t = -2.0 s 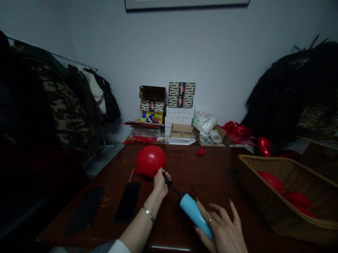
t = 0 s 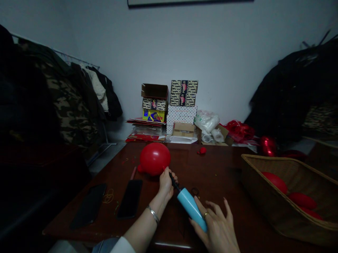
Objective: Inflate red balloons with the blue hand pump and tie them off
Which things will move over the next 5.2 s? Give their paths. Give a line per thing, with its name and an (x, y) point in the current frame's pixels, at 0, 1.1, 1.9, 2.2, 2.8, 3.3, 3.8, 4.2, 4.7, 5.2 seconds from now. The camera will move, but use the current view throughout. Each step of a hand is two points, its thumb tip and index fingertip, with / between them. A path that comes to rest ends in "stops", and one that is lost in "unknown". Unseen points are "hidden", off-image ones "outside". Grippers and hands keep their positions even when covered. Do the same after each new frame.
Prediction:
inflated red balloon: (155, 159) (153, 159) (151, 158) (151, 160) (157, 162) (160, 162) (150, 161) (158, 160) (164, 162) (167, 161)
blue hand pump: (190, 206) (190, 203) (210, 223) (206, 220) (191, 205) (197, 209) (221, 211) (224, 190) (226, 191) (223, 191)
left hand: (170, 165)/(170, 172) (168, 165)/(169, 172) (163, 162)/(165, 169) (164, 164)/(166, 170) (171, 168)/(174, 175) (173, 171)/(174, 177) (166, 168)/(166, 173) (171, 169)/(171, 176) (177, 171)/(177, 178) (178, 172)/(178, 179)
right hand: (195, 219)/(195, 197) (194, 215)/(195, 195) (212, 241)/(213, 212) (208, 236)/(208, 209) (195, 215)/(196, 196) (198, 224)/(199, 201) (223, 225)/(223, 203) (222, 196)/(227, 187) (225, 198)/(231, 190) (222, 198)/(221, 186)

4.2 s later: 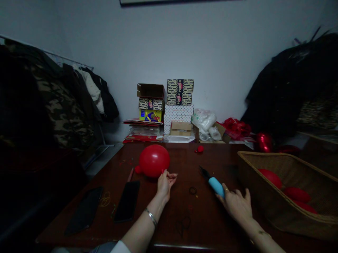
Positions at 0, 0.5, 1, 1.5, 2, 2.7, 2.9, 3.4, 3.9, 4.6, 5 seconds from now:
inflated red balloon: (155, 161) (160, 163) (163, 161) (165, 162) (182, 165) (182, 180) (179, 181) (179, 181) (176, 190) stops
blue hand pump: (219, 189) (221, 190) (218, 190) (213, 195) stops
left hand: (168, 169)/(168, 176) (173, 171)/(174, 179) (174, 172)/(175, 179) (175, 173)/(175, 180) (185, 178)/(182, 187) (175, 172)/(180, 167) (178, 175)/(184, 168) (177, 170)/(179, 166) (177, 175)/(182, 172) (176, 174)/(180, 170) (179, 176)/(183, 172)
right hand: (219, 194)/(224, 185) (223, 196)/(228, 188) (220, 197)/(218, 184) (211, 195)/(212, 178) (184, 184)/(182, 167) (180, 182)/(181, 162) (183, 181)/(185, 161) (175, 181)/(180, 162) (185, 183)/(187, 164) (193, 207)/(189, 210) (198, 175)/(195, 174)

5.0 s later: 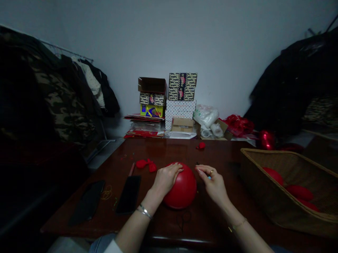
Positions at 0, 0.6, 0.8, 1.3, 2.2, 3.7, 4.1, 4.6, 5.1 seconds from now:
inflated red balloon: (179, 186) (181, 187) (181, 187) (181, 188) (177, 188) (185, 181) (185, 185) (186, 188) (182, 193)
left hand: (181, 171)/(185, 167) (183, 173)/(187, 170) (182, 172)/(186, 170) (182, 175)/(187, 172) (180, 167)/(183, 158) (180, 179)/(183, 176) (182, 183)/(184, 180) (180, 175)/(180, 176) (175, 171)/(180, 177)
right hand: (201, 172)/(197, 171) (191, 172)/(188, 172) (191, 174)/(189, 177) (190, 172)/(183, 165) (176, 173)/(175, 166) (180, 177)/(179, 181) (181, 183)/(180, 186) (184, 183)/(182, 184) (187, 176)/(184, 173)

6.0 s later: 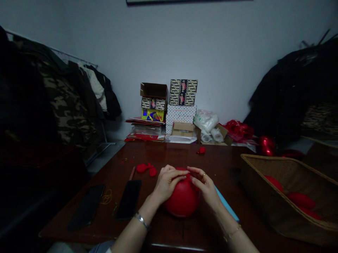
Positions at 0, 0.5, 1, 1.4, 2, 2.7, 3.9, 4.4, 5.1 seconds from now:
inflated red balloon: (181, 193) (186, 216) (182, 193) (182, 194) (179, 202) (180, 193) (181, 187) (178, 189) (178, 186)
left hand: (184, 178)/(188, 174) (184, 181)/(192, 177) (179, 173)/(182, 166) (179, 174)/(183, 169) (178, 171)/(181, 166) (179, 176)/(183, 171) (173, 172)/(177, 168) (176, 175)/(182, 171) (175, 175)/(178, 172)
right hand: (190, 178)/(186, 169) (188, 177)/(185, 178) (186, 176)/(181, 175) (190, 169)/(188, 162) (180, 177)/(180, 172) (181, 175)/(182, 177) (183, 176)/(183, 179) (183, 173)/(182, 176) (181, 175)/(180, 177)

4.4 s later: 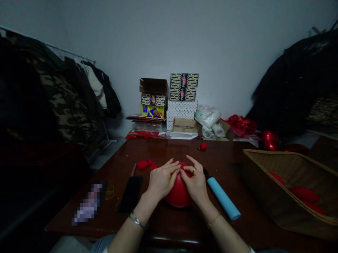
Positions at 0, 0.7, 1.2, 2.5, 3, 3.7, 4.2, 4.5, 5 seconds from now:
inflated red balloon: (178, 185) (179, 182) (178, 184) (176, 189) (178, 191) (182, 174) (206, 163) (224, 156) (261, 153)
left hand: (176, 171)/(182, 167) (175, 171)/(178, 168) (172, 167)/(174, 165) (180, 169)/(185, 166) (177, 167)/(180, 163) (184, 169)/(186, 161) (218, 167)/(221, 158) (246, 163)/(251, 154) (297, 160)/(304, 151)
right hand: (184, 170)/(182, 172) (181, 171)/(180, 173) (182, 173)/(179, 174) (179, 174)/(179, 170) (184, 171)/(181, 169) (183, 186)/(193, 159) (215, 177)/(231, 156) (241, 171)/(262, 150) (292, 170)/(322, 147)

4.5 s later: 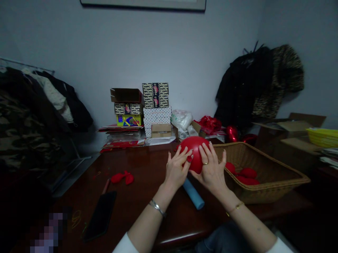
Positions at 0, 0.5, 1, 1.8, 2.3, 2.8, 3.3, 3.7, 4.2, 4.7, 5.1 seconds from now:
inflated red balloon: (194, 155) (221, 147) (238, 154) (238, 166) (235, 164) (246, 168) stops
blue hand pump: (192, 192) (192, 192) (192, 192) (192, 192) (192, 192) (192, 192) (192, 192) (192, 192) (175, 182) (177, 181) (164, 180)
deflated red balloon: (117, 178) (117, 178) (117, 178) (117, 178) (117, 178) (117, 178) (117, 178) (117, 178) (115, 178) (125, 173) (135, 172)
left hand: (190, 159)/(194, 151) (222, 151)/(226, 143) (242, 155)/(245, 147) (244, 169)/(246, 161) (234, 164)/(229, 154) (199, 161)/(193, 153) (160, 172)/(156, 165) (131, 175)/(131, 169) (124, 178)/(127, 177) (127, 171)/(129, 170) (143, 172)/(146, 170)
right hand: (192, 167)/(200, 147) (223, 158)/(233, 139) (243, 162)/(253, 144) (245, 171)/(249, 152) (236, 169)/(240, 150) (203, 166)/(204, 149) (177, 179)/(177, 165) (178, 183)/(178, 171) (184, 189)/(184, 176) (187, 187)/(187, 178) (178, 189)/(173, 176)

